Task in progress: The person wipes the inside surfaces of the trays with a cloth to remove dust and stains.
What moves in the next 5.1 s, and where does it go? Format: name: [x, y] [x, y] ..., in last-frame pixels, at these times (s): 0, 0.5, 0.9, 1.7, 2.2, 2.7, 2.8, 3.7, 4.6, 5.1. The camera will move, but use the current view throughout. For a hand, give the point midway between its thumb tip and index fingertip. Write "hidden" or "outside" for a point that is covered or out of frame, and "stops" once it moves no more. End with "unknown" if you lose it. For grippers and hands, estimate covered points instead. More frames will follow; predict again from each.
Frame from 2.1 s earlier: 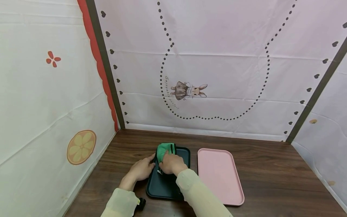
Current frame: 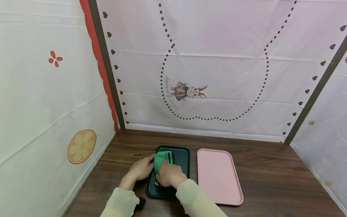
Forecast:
green folded cloth: [162, 161] [162, 163] [162, 164] [162, 167] [162, 167] [162, 167] [162, 167] [163, 167] [167, 167] [170, 167]
right hand: [154, 166] [154, 169] [153, 170] [152, 173] [152, 174] [152, 173] [152, 174] [154, 173] [158, 173] [161, 172]

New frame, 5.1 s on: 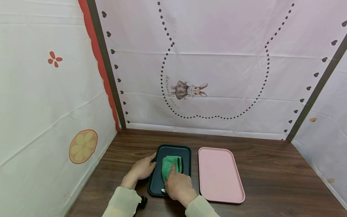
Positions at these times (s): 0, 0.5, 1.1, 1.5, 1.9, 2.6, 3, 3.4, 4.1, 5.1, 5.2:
green folded cloth: [171, 166] [174, 167] [177, 167] [179, 167] [180, 167] [180, 167] [180, 167] [179, 164] [180, 161] [181, 158] [180, 158]
right hand: [162, 171] [165, 172] [168, 172] [171, 172] [172, 172] [172, 172] [171, 172] [172, 170] [172, 166] [173, 162] [173, 162]

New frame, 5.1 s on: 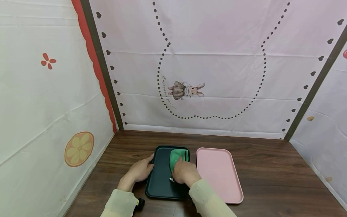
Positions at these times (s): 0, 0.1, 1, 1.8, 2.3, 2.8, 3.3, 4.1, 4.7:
green folded cloth: [178, 159] [178, 158] [179, 155] [180, 154] [180, 153] [179, 154] [178, 154] [174, 154] [172, 154]
right hand: [171, 163] [171, 163] [171, 160] [171, 158] [171, 158] [171, 158] [170, 158] [165, 158] [163, 158]

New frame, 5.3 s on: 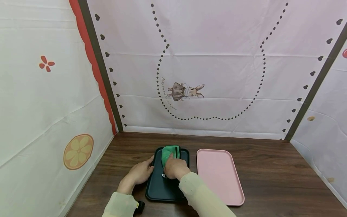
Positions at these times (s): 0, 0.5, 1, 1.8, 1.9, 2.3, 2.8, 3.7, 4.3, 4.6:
green folded cloth: [170, 155] [167, 155] [165, 155] [164, 154] [164, 154] [164, 156] [163, 160] [162, 166] [161, 169] [162, 170]
right hand: [161, 160] [159, 159] [157, 159] [156, 159] [156, 159] [156, 162] [155, 165] [153, 173] [153, 177] [152, 178]

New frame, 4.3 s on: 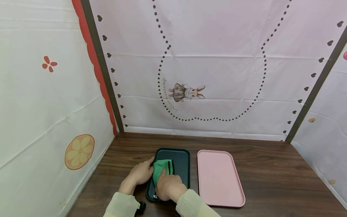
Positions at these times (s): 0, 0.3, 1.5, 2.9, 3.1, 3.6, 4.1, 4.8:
green folded cloth: [162, 169] [162, 171] [163, 169] [171, 171] [172, 171] [175, 171] [176, 170] [176, 166]
right hand: [153, 178] [153, 179] [155, 175] [163, 177] [164, 177] [167, 177] [167, 176] [168, 171]

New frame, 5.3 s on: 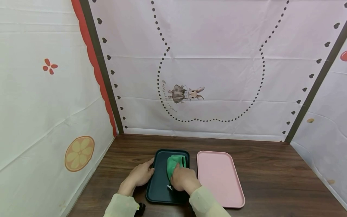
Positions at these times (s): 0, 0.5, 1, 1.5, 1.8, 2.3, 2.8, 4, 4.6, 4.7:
green folded cloth: [176, 165] [176, 162] [176, 160] [176, 160] [175, 160] [174, 160] [171, 161] [166, 162] stops
right hand: [168, 170] [169, 167] [169, 165] [169, 164] [168, 164] [166, 165] [164, 166] [158, 167] stops

